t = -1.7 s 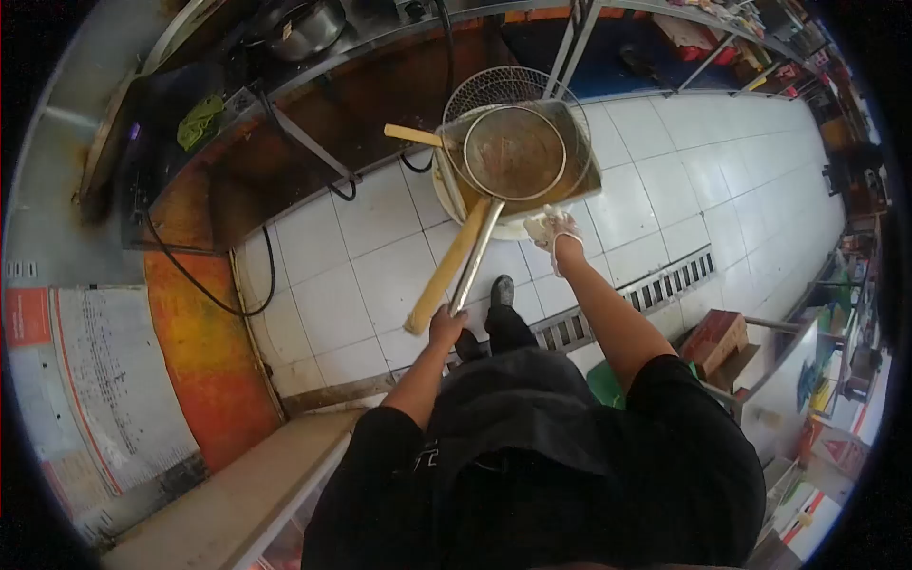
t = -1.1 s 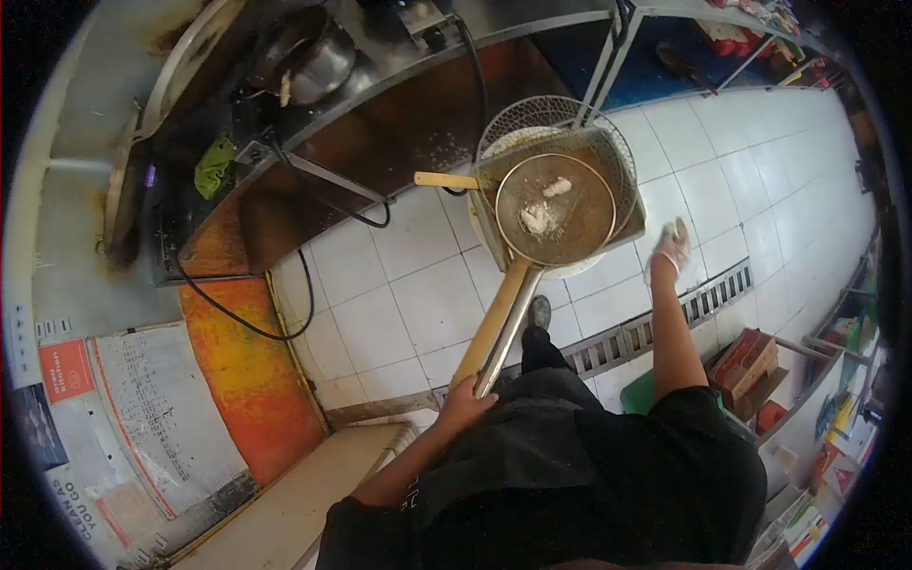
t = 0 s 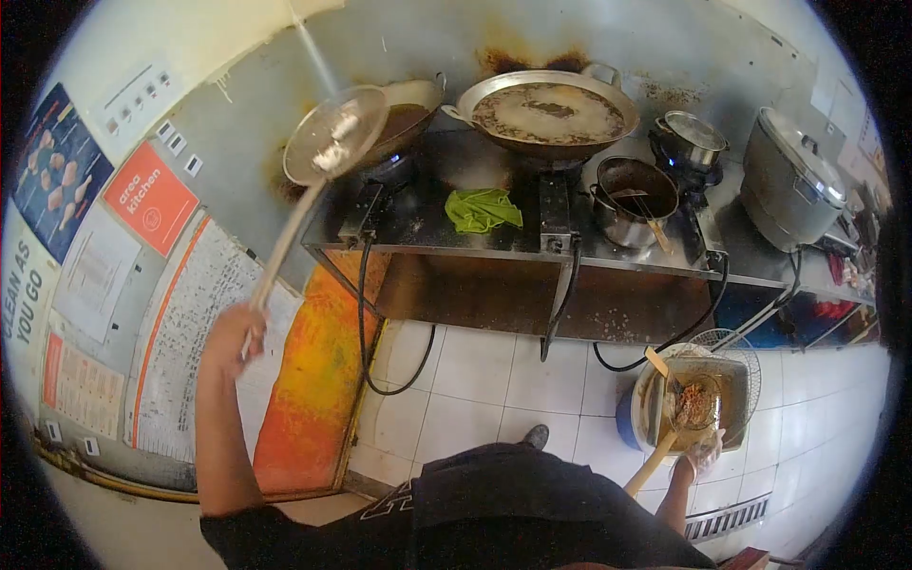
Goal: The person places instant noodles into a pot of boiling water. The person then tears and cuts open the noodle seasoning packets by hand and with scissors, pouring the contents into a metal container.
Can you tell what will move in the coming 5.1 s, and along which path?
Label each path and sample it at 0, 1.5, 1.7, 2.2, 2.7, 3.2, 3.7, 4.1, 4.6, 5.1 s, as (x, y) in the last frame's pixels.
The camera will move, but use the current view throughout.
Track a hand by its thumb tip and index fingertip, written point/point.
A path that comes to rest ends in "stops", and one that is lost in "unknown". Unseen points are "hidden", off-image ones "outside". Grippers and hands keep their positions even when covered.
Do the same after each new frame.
long-handled metal mesh strainer: (331, 145) (368, 140) stops
floured chicken pieces: (338, 142) (368, 132) (368, 132) (368, 132) (368, 132) (368, 132) hidden hidden hidden hidden
clear plastic glove: (704, 452) (696, 350) (696, 348) hidden hidden hidden (638, 332) (669, 318) (710, 293) (708, 286)
left hand: (263, 318)/(259, 320) (351, 250)/(359, 253) (353, 254)/(359, 260) (234, 178)/(226, 183) (196, 165)/(182, 159) (208, 190)/(198, 179) (343, 255)/(344, 259) (409, 334)/(403, 336) (444, 331)/(436, 335) (470, 340)/(461, 345)
right hand: (703, 439)/(716, 432) (695, 332)/(710, 334) (695, 332)/(707, 334) (673, 300)/(684, 301) (666, 300)/(677, 300) (669, 305)/(681, 306) (635, 321)/(643, 319) (664, 302)/(673, 303) (712, 276)/(704, 285) (714, 269)/(707, 274)

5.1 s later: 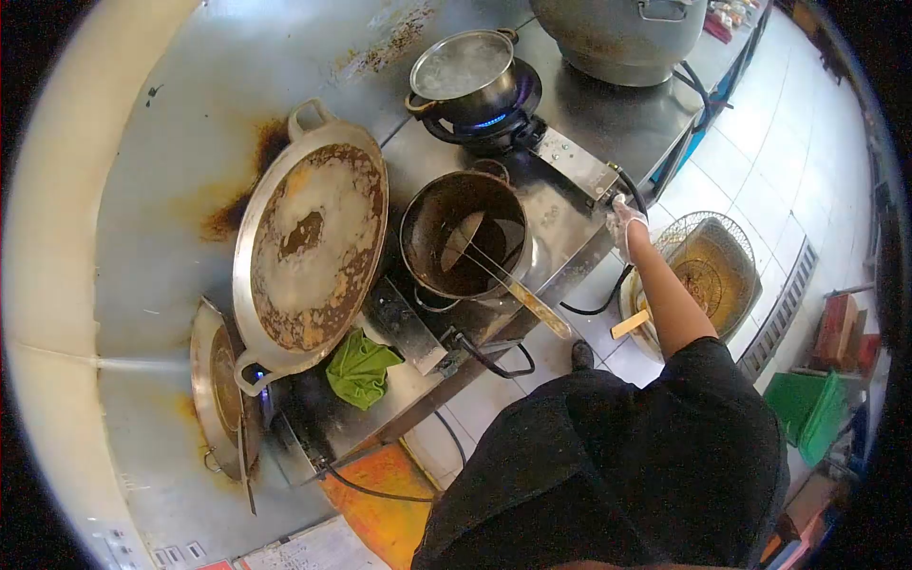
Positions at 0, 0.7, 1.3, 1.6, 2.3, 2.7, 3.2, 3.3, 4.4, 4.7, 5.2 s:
clear plastic glove: (624, 224) (629, 256) (612, 439) (657, 472) (794, 531) hidden hidden hidden hidden hidden hidden
left hand: (465, 479)/(464, 487) (463, 471)/(460, 479) (604, 477)/(599, 454) (654, 487)/(652, 472) (797, 514)/(794, 509) unknown
right hand: (616, 199)/(613, 210) (626, 231)/(616, 238) (607, 421)/(598, 415) (653, 467)/(646, 462) unknown

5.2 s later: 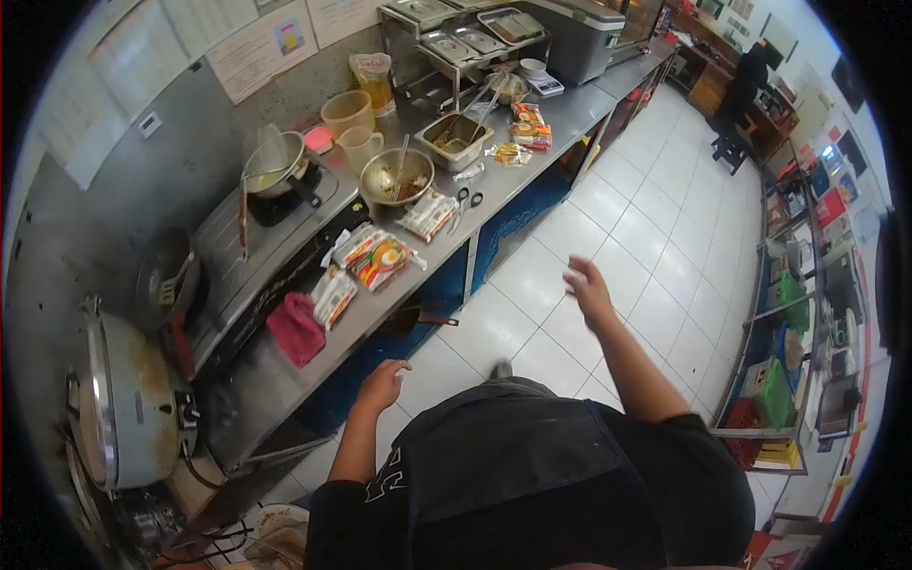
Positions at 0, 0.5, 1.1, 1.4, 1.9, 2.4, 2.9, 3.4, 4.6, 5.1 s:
instant noodle packet: (532, 135) (528, 126) (519, 78) (280, 328) (213, 506) (190, 519) (191, 527) (192, 534) (111, 520) (81, 475)
left hand: (403, 375)/(406, 371) (412, 392)/(409, 394) (414, 446)/(412, 449) (341, 468)/(328, 463) (230, 498)/(195, 499) (204, 520)/(175, 511) (202, 531)/(175, 517) (200, 537)/(175, 529) (110, 528)/(111, 520) (80, 489)/(82, 482)
right hand: (568, 278)/(570, 259) (523, 134)/(547, 129) (542, 69)/(521, 73) (273, 288)/(270, 316) (203, 474)/(198, 461) (189, 510)/(187, 509) (189, 520)/(187, 515) (197, 533)/(195, 527) (106, 520)/(105, 514) (68, 459)/(74, 451)

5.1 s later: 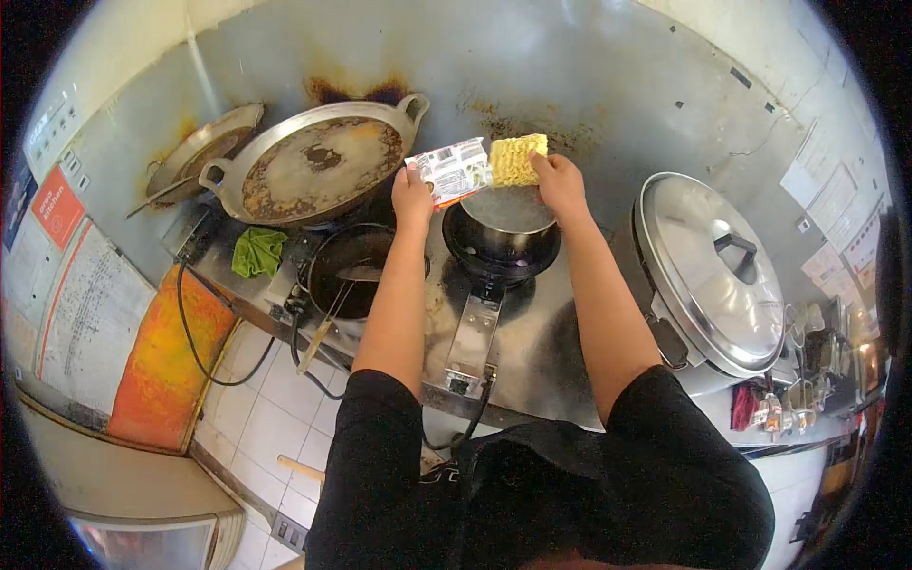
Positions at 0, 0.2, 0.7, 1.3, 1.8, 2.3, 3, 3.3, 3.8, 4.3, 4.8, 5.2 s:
instant noodle packet: (450, 171) (447, 169) (502, 350) (702, 462) (695, 408) (705, 401) stops
instant noodle packet: hidden hidden hidden (813, 414) (813, 414) (813, 414) (810, 424) (807, 430) (755, 424) (721, 435) (735, 342) (503, 164)
yellow dry noodle block: (519, 160) (531, 172) (510, 199) stops
yellow dry noodle block: hidden hidden hidden hidden hidden hidden hidden hidden hidden (726, 427) (764, 325) (573, 147)
left hand: (413, 164)/(425, 169) (407, 170)/(422, 171) (468, 315)/(484, 312) (693, 440)/(689, 447) (693, 416)/(682, 405) (713, 447)/(715, 430) (742, 453)/(740, 446) (762, 451)/(761, 442) (736, 416)/(731, 414) (700, 439)/(695, 434) (706, 332)/(690, 315) (457, 156)/(455, 164)
right hand: (530, 157)/(536, 170) (540, 168)/(553, 171) (527, 378)/(521, 378) (733, 465)/(735, 446) (774, 462)/(776, 457) (810, 419)/(813, 421) (814, 423)/(818, 418) (814, 431)/(807, 429) (776, 422)/(775, 416) (741, 435)/(736, 422) (782, 361)/(782, 325) (555, 138)/(569, 154)

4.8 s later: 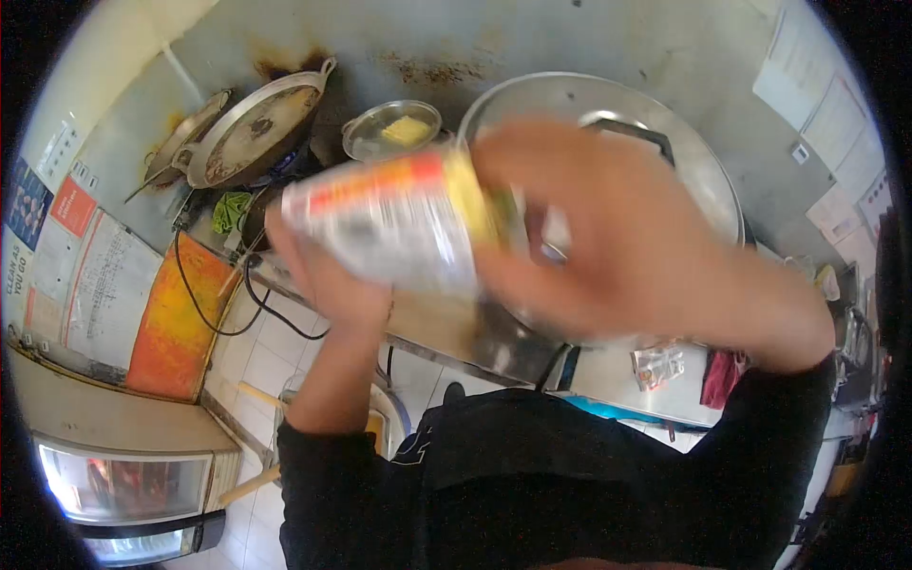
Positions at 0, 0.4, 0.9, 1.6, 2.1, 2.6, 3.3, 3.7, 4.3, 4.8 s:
instant noodle packet: (392, 225) (336, 104) (364, 112) (357, 230) (423, 326) (368, 325) (664, 405) (653, 366) stops
instant noodle packet: (762, 404) (762, 404) (762, 404) (762, 404) (762, 404) (762, 404) (762, 404) (762, 404) (773, 388) (782, 414)
yellow dry noodle block: (473, 199) (342, 74) (409, 15) (781, 345) (357, 97) (349, 147) hidden hidden hidden hidden
left hand: (352, 214)/(336, 197) (299, 109)/(307, 115) (360, 91)/(357, 90) (319, 246)/(334, 238) (376, 335)/(382, 334) (327, 340)/(335, 334) (631, 437)/(646, 410) (649, 400)/(650, 379) (691, 405)/(695, 392) (708, 426)/(713, 416)
right hand: (487, 264)/(499, 191) (346, 71)/(382, 78) (438, 8)/(472, 8) (825, 354)/(811, 341) (369, 89)/(395, 76) (319, 93)/(331, 78) (691, 393)/(694, 393) (745, 384)/(743, 381) (778, 409)/(783, 402) (786, 435)/(784, 432)

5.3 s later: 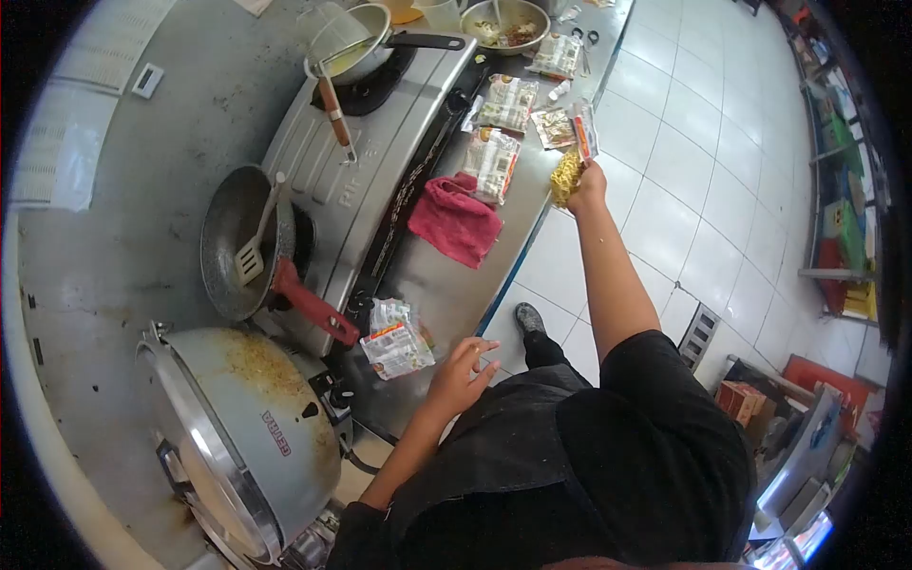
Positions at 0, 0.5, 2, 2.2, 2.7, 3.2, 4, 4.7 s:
instant noodle packet: (584, 133) (412, 213) (388, 454) (394, 367) (383, 349) (383, 349) hidden hidden
yellow dry noodle block: (566, 178) (380, 432) hidden hidden hidden hidden hidden hidden
small seasoning sachet: hidden hidden (436, 440) (436, 440) (436, 440) (436, 440) (436, 444) (469, 422)
left hand: (497, 366)/(496, 344) (419, 472)/(375, 427) (218, 533)/(209, 529) outside outside/(442, 564) (554, 544)/(557, 540) (515, 449)/(527, 442) (532, 468)/(542, 463)
right hand: (586, 156)/(571, 153) (435, 309)/(398, 308) (406, 469)/(403, 462) (432, 385)/(436, 378) (414, 387)/(400, 367) (483, 491)/(480, 485) (440, 440)/(434, 434) (471, 419)/(470, 416)

